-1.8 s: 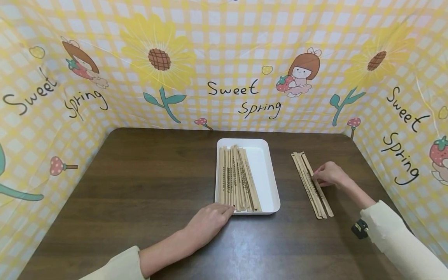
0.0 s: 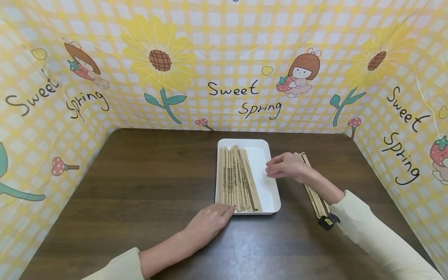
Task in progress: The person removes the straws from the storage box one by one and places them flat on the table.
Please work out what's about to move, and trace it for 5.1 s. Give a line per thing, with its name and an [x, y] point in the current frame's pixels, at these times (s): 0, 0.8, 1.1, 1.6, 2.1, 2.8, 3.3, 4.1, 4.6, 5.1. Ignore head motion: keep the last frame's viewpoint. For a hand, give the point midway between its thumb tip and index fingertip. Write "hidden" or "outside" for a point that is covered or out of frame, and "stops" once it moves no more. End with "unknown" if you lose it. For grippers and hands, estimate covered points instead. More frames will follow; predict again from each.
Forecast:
paper-wrapped straw: [249, 180] [249, 180] [249, 180] [248, 180] [252, 180] [268, 170] [295, 171] [322, 180] stops
right hand: [259, 168] [245, 173] [243, 175] [241, 176] [243, 176] [257, 164] [282, 164] [309, 173] stops

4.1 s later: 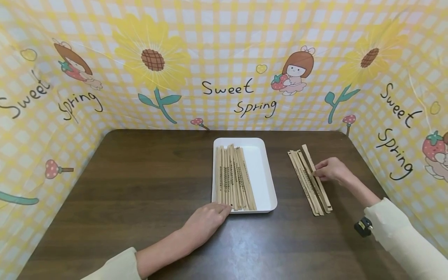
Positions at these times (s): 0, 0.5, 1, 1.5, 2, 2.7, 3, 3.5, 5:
right hand: [305, 171] [305, 174] [303, 174] [300, 170] [275, 163] [246, 167] [240, 170] [239, 172] [236, 173]

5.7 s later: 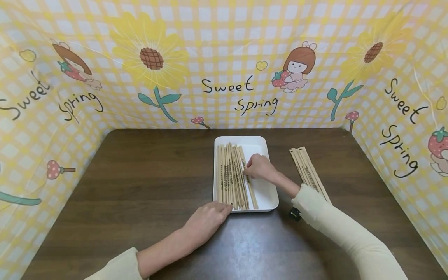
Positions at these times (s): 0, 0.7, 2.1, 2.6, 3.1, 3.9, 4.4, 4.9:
paper-wrapped straw: [249, 177] [260, 169] [323, 175] stops
right hand: [240, 173] [250, 162] [308, 167] [309, 169] [307, 168] [282, 161] [263, 162] [244, 168]

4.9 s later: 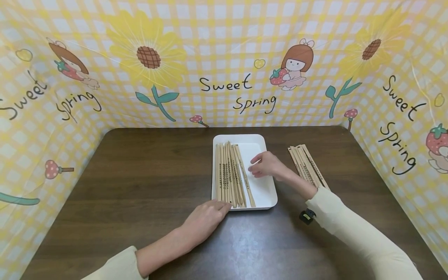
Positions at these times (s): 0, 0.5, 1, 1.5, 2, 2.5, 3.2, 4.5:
paper-wrapped straw: [246, 175] [246, 176] [245, 176] [248, 174] [261, 165] [285, 161] [318, 166] [321, 173]
right hand: [243, 167] [238, 172] [239, 175] [240, 172] [251, 162] [275, 159] [306, 164] [309, 170]

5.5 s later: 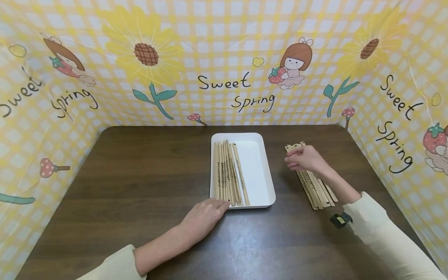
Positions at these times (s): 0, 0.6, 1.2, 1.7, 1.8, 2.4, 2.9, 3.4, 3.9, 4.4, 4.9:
paper-wrapped straw: [242, 174] [242, 174] [241, 175] [243, 174] [244, 174] [253, 169] [272, 160] [292, 160] [313, 164] [325, 170] [323, 171]
right hand: [278, 158] [249, 159] [235, 168] [235, 171] [236, 170] [243, 165] [261, 155] [282, 154] [302, 159] [312, 165] [311, 167]

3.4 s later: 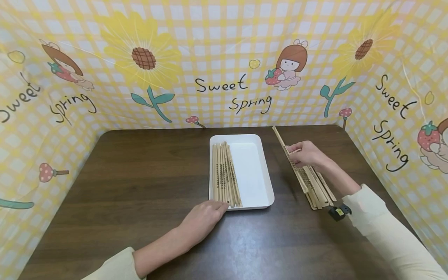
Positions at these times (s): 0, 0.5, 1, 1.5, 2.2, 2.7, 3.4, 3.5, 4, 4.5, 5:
paper-wrapped straw: [290, 160] [311, 164] [324, 169] [322, 171] stops
right hand: [280, 155] [300, 160] [311, 165] [309, 168] [307, 169] [307, 164] [274, 153] [269, 153] [243, 156] [230, 169] [228, 172]

